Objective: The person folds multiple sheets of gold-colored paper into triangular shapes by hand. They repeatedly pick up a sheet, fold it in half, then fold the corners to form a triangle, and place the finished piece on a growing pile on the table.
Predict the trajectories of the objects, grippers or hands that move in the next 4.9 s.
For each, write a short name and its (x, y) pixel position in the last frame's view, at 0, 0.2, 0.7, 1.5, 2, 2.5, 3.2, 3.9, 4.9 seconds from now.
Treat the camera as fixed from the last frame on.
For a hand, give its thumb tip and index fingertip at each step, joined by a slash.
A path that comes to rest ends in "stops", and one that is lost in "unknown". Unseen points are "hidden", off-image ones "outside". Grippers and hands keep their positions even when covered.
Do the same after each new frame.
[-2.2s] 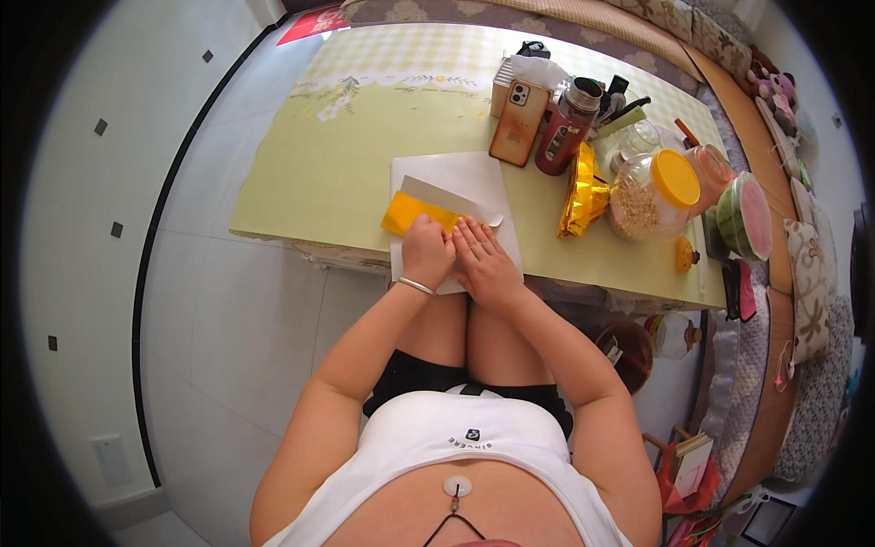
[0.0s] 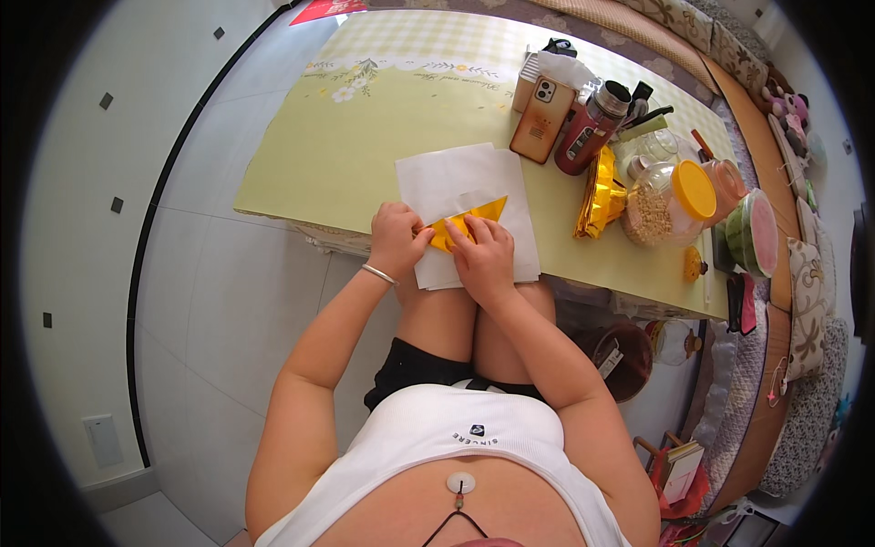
gold foil paper sheet: (465, 222) (465, 222) (462, 225) (461, 230) (463, 233) (462, 223) (462, 211) (576, 214) (611, 183)
left hand: (429, 232)/(418, 231) (429, 232)/(418, 228) (419, 266)/(440, 243) (433, 221)/(435, 206) (429, 255)/(431, 231) (420, 231)/(422, 221) (410, 222)/(411, 215) (527, 186)/(533, 181) (501, 209)/(506, 204)
right hand: (458, 248)/(453, 228) (459, 248)/(447, 223) (459, 249)/(447, 221) (484, 211)/(460, 192) (491, 235)/(488, 201) (501, 224)/(497, 200) (516, 220)/(511, 214) (610, 252)/(616, 243) (611, 219)/(614, 209)

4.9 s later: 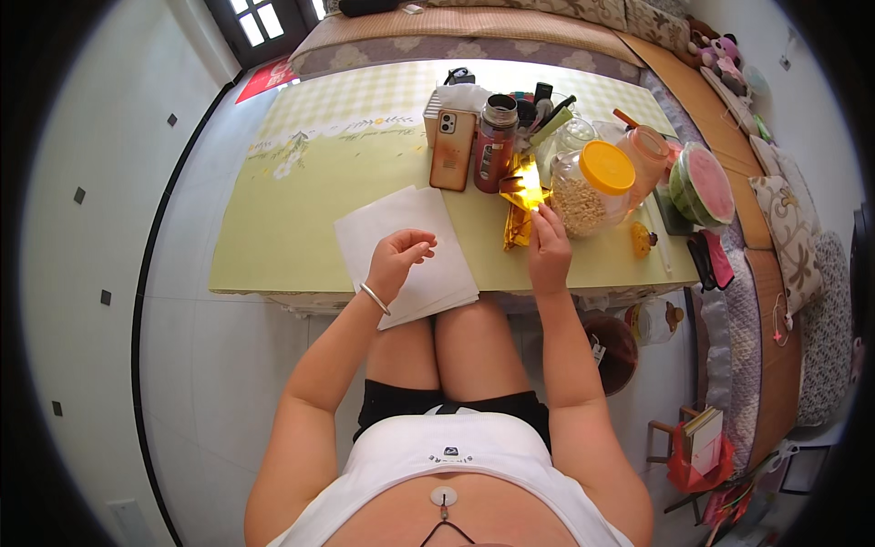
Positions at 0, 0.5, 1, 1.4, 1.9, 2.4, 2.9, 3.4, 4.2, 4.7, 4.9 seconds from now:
gold foil paper sheet: (525, 189) (515, 244) (483, 202) (520, 198) stops
gold foil paper sheet: (403, 243) (403, 243) (403, 243) (403, 243) (403, 243) (417, 246) (388, 263) (394, 258) stops
left hand: (428, 243)/(433, 237) (452, 216)/(464, 212) (450, 219)/(446, 216) (496, 213)/(494, 218) (512, 215)/(500, 221) (445, 313)/(438, 271) (415, 329)/(418, 277) (372, 269)/(363, 256) (388, 275)/(394, 257) (384, 305)/(367, 263) (376, 269)/(365, 236)
right hand: (535, 222)/(535, 212) (576, 261)/(577, 260) (565, 238)/(571, 219) (539, 254)/(535, 245) (535, 256)/(531, 247) (505, 278)/(497, 267) (460, 288)/(454, 278) (444, 246)/(447, 245) (441, 239)/(457, 225) (455, 281)/(461, 243) (456, 251)/(467, 219)

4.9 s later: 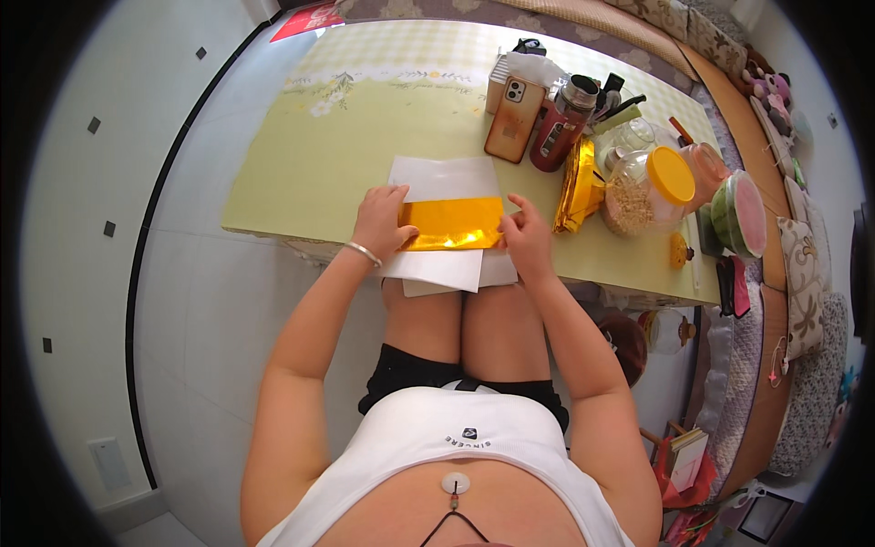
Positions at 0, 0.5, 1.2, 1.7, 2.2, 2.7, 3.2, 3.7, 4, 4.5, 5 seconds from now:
gold foil paper sheet: (453, 224) (450, 233) (459, 231) (458, 245) (454, 249) (456, 252) (456, 256) (454, 258) (457, 256) stops
left hand: (412, 228)/(406, 191) (404, 224)/(402, 219) (410, 222)/(408, 226) (413, 237)/(402, 243) (416, 255)/(401, 254) (414, 260)/(404, 256) (413, 265)/(406, 260) (414, 261)/(403, 263) (421, 258)/(426, 243) (410, 264)/(433, 252) (468, 311)/(465, 249)
right hand: (501, 224)/(517, 194) (493, 212)/(493, 209) (508, 217)/(504, 221) (503, 240)/(510, 246) (500, 240)/(510, 247) (499, 243)/(503, 245) (499, 245)/(506, 249) (498, 245)/(507, 251) (498, 247)/(507, 249) (471, 290)/(480, 242) (488, 280)/(503, 235)

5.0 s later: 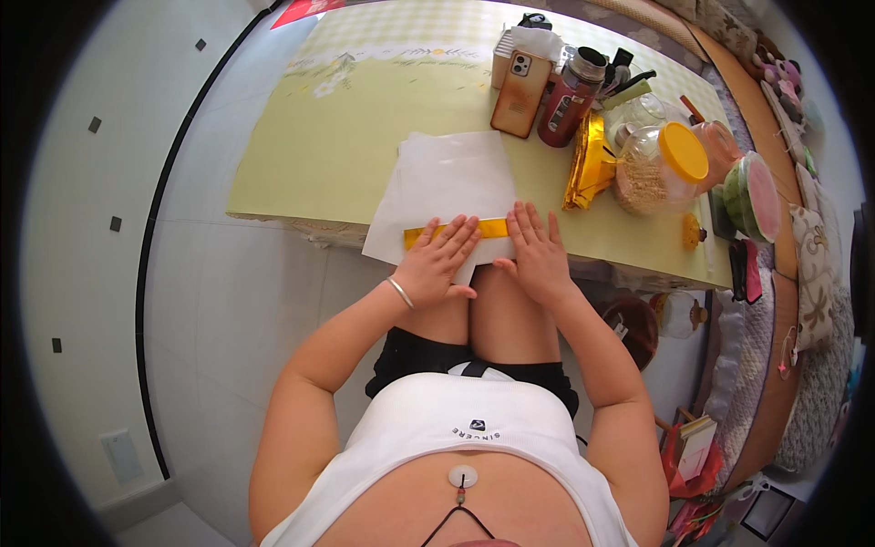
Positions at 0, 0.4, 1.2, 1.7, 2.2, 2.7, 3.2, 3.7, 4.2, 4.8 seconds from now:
gold foil paper sheet: (462, 227) (461, 232) (470, 236) (457, 206) (454, 201) (452, 196) (453, 195) (455, 200) (448, 186) (445, 189)
left hand: (476, 290)/(472, 227) (427, 286)/(412, 229) (435, 217)/(446, 218) (448, 248)/(440, 232) (419, 195)/(413, 198) (466, 235)/(454, 193) (471, 252)/(456, 199) (442, 245)/(433, 198) (449, 216)/(448, 213) (454, 211)/(445, 216)
right hand: (497, 258)/(511, 212) (502, 248)/(510, 212) (530, 233)/(516, 210) (474, 230)/(482, 225) (484, 185)/(497, 187) (478, 182)/(493, 183) (487, 178)/(504, 174) (487, 233)/(498, 191) (485, 212)/(483, 204) (464, 238)/(462, 197)

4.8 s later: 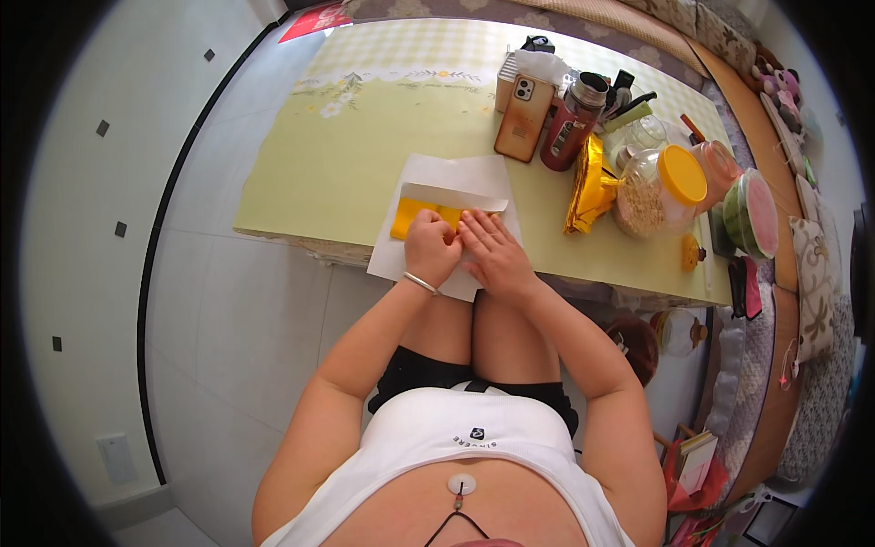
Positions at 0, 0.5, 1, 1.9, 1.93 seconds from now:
left hand: (458, 234)/(449, 238) (457, 235)/(451, 242) (457, 233)/(449, 241) (409, 237)/(415, 227) (409, 237)/(415, 228)
right hand: (467, 260)/(467, 220) (459, 274)/(468, 225) (459, 273)/(466, 224) (449, 276)/(456, 230) (450, 276)/(456, 231)

